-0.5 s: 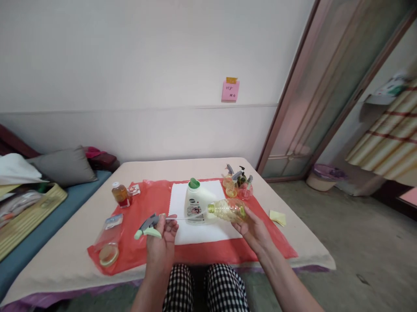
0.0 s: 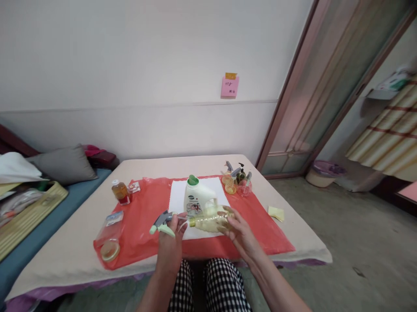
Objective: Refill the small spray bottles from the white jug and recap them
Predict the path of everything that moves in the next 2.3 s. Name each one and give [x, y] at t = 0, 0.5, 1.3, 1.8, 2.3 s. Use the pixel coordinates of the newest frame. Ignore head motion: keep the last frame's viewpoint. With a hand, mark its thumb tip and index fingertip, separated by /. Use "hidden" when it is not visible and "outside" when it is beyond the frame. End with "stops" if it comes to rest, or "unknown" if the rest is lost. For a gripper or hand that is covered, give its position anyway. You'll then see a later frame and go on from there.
yellow spray bottle: [212, 222] [209, 224] [199, 240] [190, 244] [189, 242]
grey spray head with pale green trigger: [162, 223] [168, 223] [160, 229] [155, 232] [157, 227]
right hand: [228, 216]/[226, 207] [221, 228]/[224, 214] [211, 243]/[212, 225] [202, 248]/[204, 233] [202, 237]/[196, 235]

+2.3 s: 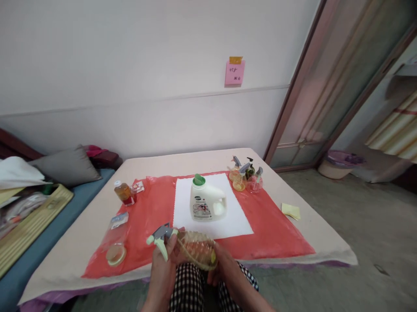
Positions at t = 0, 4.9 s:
yellow spray bottle: [197, 249] [173, 189]
grey spray head with pale green trigger: [161, 234] [168, 177]
pink spray bottle: [255, 184] [214, 290]
grey spray head with mint trigger: [259, 172] [152, 254]
left hand: [177, 233]/[178, 230] [180, 247]/[187, 244]
right hand: [212, 244]/[205, 239] outside/[215, 261]

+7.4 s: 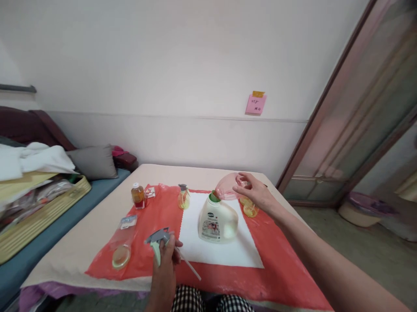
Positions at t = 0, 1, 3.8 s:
pink spray bottle: [228, 186] [234, 242] [203, 286]
grey spray head with mint trigger: [158, 238] [153, 222] [165, 241]
left hand: [174, 237]/[175, 236] [167, 210]/[170, 215] [176, 245]/[183, 245]
right hand: [233, 186]/[237, 175] [262, 251]/[252, 233] [215, 283]/[194, 275]

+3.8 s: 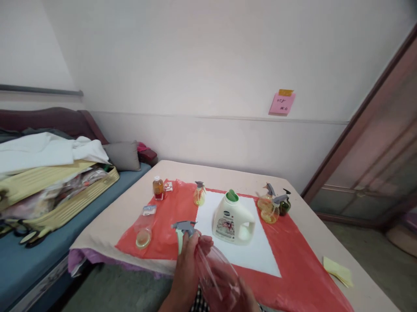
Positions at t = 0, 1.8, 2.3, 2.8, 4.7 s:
pink spray bottle: [217, 277] [190, 207] stops
grey spray head with mint trigger: [185, 229] [193, 196] stops
ribbed yellow spray bottle: [269, 213] [269, 213] [272, 211] [286, 223] [238, 264]
grey spray head with green nozzle: [280, 199] [280, 199] [283, 197] [308, 204] [191, 217]
left hand: [194, 234]/[201, 236] [202, 206]/[188, 197] [217, 264]/[212, 250] [223, 265]/[222, 254] [191, 210]/[196, 218]
right hand: [230, 276]/[209, 267] [268, 265]/[265, 267] [266, 210]/[278, 208] [284, 224]/[296, 214] [262, 293]/[251, 260]

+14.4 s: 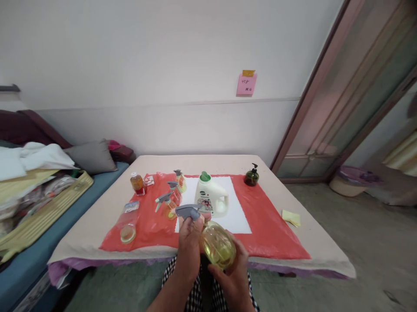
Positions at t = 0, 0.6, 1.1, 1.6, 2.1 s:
yellow spray bottle: [218, 245] [211, 239] [230, 194] [223, 173] [214, 165]
grey spray head with peach trigger: [188, 212] [163, 201] [159, 211] [180, 225] [181, 225]
left hand: [201, 217]/[206, 215] [173, 203]/[180, 202] [173, 208]/[169, 208] [189, 226]/[186, 226] [190, 227]/[188, 228]
right hand: [212, 267]/[231, 236] [226, 247]/[218, 229] [241, 195]/[237, 191] [225, 171]/[228, 164] [213, 168]/[214, 153]

